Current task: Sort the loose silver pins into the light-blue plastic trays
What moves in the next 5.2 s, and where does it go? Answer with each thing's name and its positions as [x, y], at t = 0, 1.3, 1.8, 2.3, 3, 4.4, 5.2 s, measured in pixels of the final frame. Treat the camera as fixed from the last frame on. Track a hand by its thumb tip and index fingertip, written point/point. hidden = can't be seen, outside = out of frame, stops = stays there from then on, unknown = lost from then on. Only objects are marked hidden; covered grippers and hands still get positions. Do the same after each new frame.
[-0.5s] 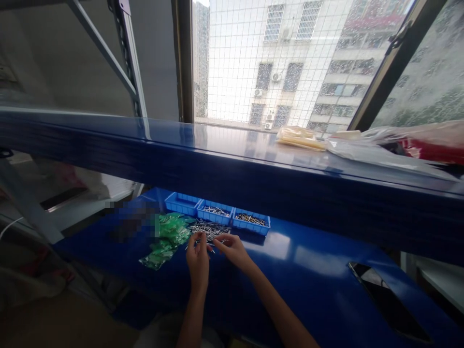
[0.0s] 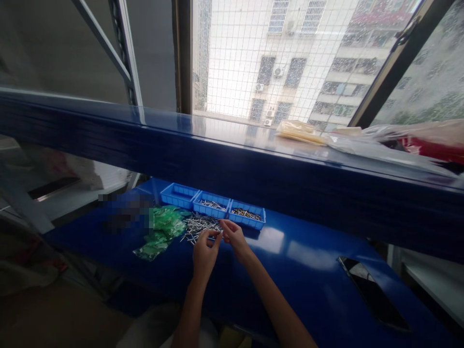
silver pin: [221, 231] [225, 232] [226, 223] hidden hidden hidden hidden
silver pin: hidden hidden hidden hidden hidden [221, 233] [209, 234]
left hand: [222, 234]/[219, 234] [226, 234]/[225, 235] [218, 229]/[216, 227] [203, 227]/[212, 230] [224, 239]/[227, 246] [220, 237]/[225, 239] [206, 230]/[205, 230]
right hand: [221, 221]/[217, 222] [227, 222]/[223, 226] [229, 222]/[227, 221] unknown

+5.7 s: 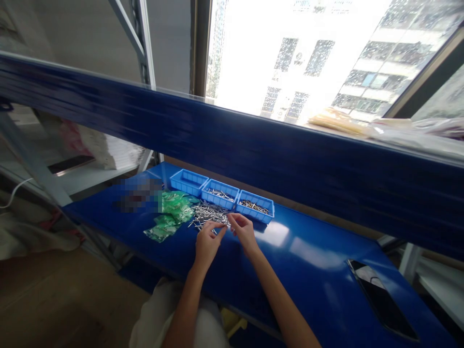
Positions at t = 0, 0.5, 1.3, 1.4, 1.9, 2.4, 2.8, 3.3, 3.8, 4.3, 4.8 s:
silver pin: [227, 222] [236, 214] hidden hidden hidden hidden hidden hidden hidden hidden hidden
silver pin: hidden hidden hidden hidden hidden hidden [228, 219] [222, 219] stops
left hand: [226, 227]/[225, 226] [214, 221]/[216, 219] [211, 221]/[213, 219] [212, 222]/[213, 219] [214, 222]/[215, 220] [216, 224]/[217, 222] [217, 225]/[218, 223] [219, 223]/[216, 219] [216, 222]/[214, 221] [223, 226]/[220, 227] [216, 222]/[211, 220]
right hand: [229, 215]/[227, 217] [238, 212]/[235, 211] [231, 207]/[230, 202] [230, 214]/[230, 210] [227, 225]/[230, 220] [231, 221]/[230, 222] [231, 219]/[230, 220] [226, 217]/[224, 219] [221, 225]/[220, 225] [225, 218]/[223, 219] [224, 221]/[223, 222]

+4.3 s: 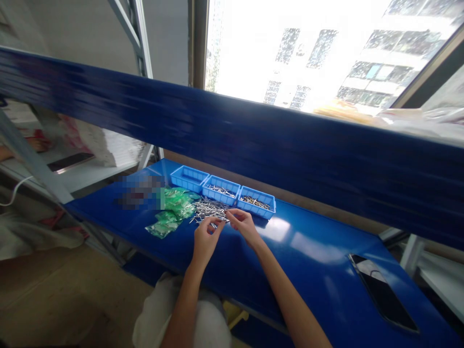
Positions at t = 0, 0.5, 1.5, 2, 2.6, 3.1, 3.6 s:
silver pin: hidden hidden hidden hidden [228, 215] [223, 216] [212, 220]
left hand: [224, 221]/[221, 222] [218, 218]/[212, 216] [220, 222]/[216, 217] [219, 223]/[216, 218] [222, 224]/[221, 221] [219, 220]/[218, 217] [208, 217]/[209, 217]
right hand: [226, 214]/[224, 214] [225, 216]/[224, 218] [227, 218]/[231, 212] [229, 216]/[229, 216] [231, 214]/[227, 212] [228, 211]/[225, 210] [215, 224]/[214, 225]

